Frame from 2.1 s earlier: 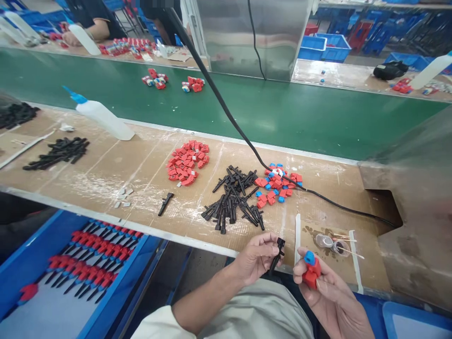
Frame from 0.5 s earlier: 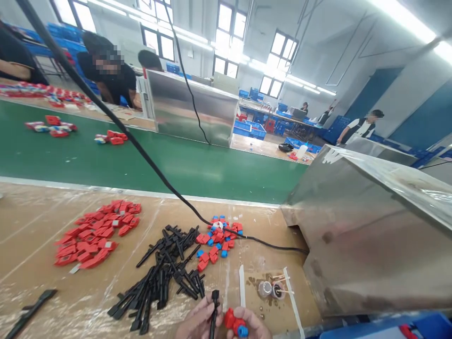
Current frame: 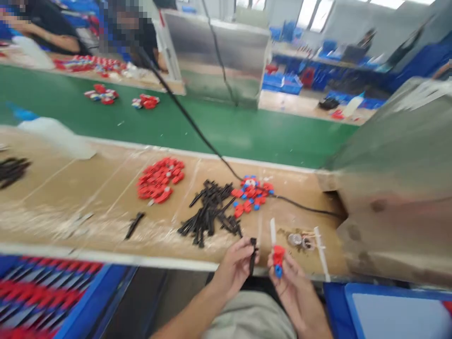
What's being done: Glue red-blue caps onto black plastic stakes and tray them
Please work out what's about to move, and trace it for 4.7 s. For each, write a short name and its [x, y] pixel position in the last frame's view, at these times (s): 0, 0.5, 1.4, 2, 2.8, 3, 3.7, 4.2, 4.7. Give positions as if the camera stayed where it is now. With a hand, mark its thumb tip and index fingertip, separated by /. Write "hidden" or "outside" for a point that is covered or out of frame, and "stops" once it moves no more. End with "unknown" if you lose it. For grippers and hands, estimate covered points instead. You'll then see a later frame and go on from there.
black plastic stake: [253, 256] [263, 261] [262, 268] [267, 273] [272, 286] [270, 283] [268, 281] [261, 308] [272, 326]
red and blue cap: hidden [277, 261] [271, 266] [272, 284] [279, 296] [271, 293] [274, 295] [275, 327] outside
left hand: [255, 255]/[252, 250] [266, 263]/[263, 259] [267, 272]/[260, 270] [272, 274]/[268, 278] [269, 292]/[276, 292] [272, 278]/[265, 290] [277, 318]/[278, 289] outside/[265, 323] outside/[278, 323]

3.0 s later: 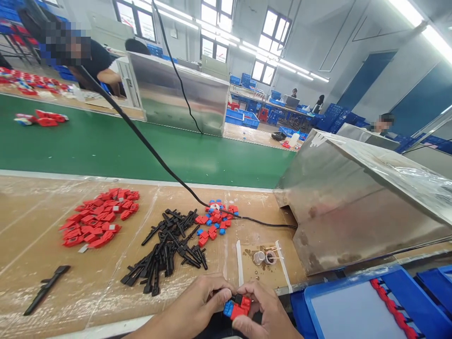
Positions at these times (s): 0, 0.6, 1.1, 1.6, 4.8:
black plastic stake: [235, 299] [233, 296] [224, 323] [235, 337] hidden
red and blue cap: [237, 309] [239, 309] [237, 336] outside hidden
left hand: [235, 289]/[230, 308] [239, 327]/[242, 301] outside outside/[241, 333] [199, 229]/[201, 226]
right hand: [233, 324]/[234, 299] [238, 322]/[235, 302] [237, 337]/[238, 334] outside unknown

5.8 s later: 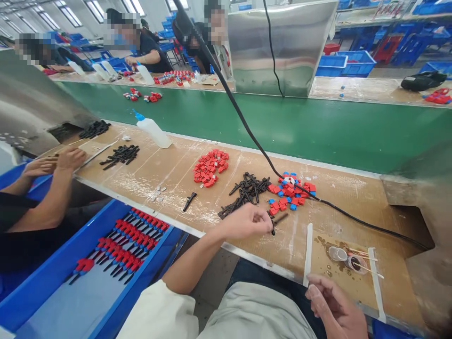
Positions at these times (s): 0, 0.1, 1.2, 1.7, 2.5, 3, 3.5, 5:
black plastic stake: [278, 221] [293, 250] [314, 265] [313, 267] [311, 272] [326, 271] [327, 262] [330, 265]
wooden glue swab: hidden hidden [362, 270] [364, 274] [367, 283] [376, 279] hidden [354, 299]
left hand: [272, 227]/[268, 231] [287, 260]/[278, 258] [314, 262]/[311, 268] unknown
right hand: [310, 286]/[305, 277] [315, 272]/[305, 258] [376, 272]/[375, 271] unknown

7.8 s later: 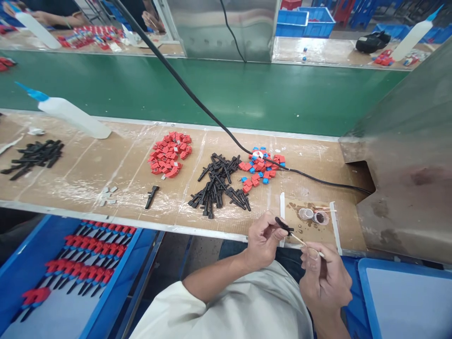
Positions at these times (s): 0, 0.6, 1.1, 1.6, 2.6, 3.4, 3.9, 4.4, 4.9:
black plastic stake: [284, 226] [275, 215] [276, 218] [249, 221] [231, 215] [245, 211] [249, 216] [259, 213] [260, 214]
red and blue cap: hidden hidden hidden hidden [257, 187] [278, 216] [273, 234] [273, 227] [271, 226]
wooden glue swab: [307, 245] [311, 239] [337, 223] [332, 221] stops
left hand: [289, 230]/[285, 230] [280, 219]/[278, 216] [280, 222]/[280, 219] [248, 226]/[254, 227] [230, 215]/[236, 215] [244, 213]/[246, 212] [253, 216]/[249, 211] [262, 216]/[257, 219] [264, 217]/[259, 220]
right hand: [310, 251]/[305, 245] [323, 239]/[316, 238] [348, 224]/[341, 223] unknown

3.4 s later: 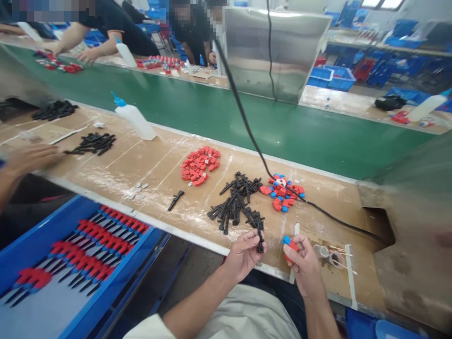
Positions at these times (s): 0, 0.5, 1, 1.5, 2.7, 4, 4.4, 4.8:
black plastic stake: [259, 236] [261, 242] [274, 242] [275, 243] [282, 246] hidden hidden hidden
red and blue cap: [290, 249] [285, 267] [285, 259] [282, 258] [287, 265] hidden hidden hidden
left hand: [260, 239]/[260, 237] [266, 244]/[262, 237] [279, 245]/[270, 247] [281, 247]/[272, 249] [282, 250]/[284, 255] unknown
right hand: [283, 244]/[290, 247] [291, 254]/[280, 252] [289, 254]/[283, 243] [285, 258]/[278, 247] [290, 272]/[275, 260] unknown

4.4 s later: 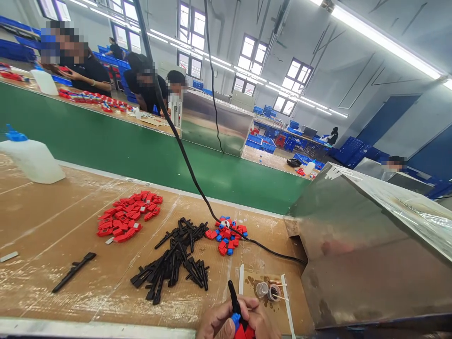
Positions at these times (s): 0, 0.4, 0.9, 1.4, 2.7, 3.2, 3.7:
red and blue cap: hidden hidden [239, 316] [244, 318] outside outside outside

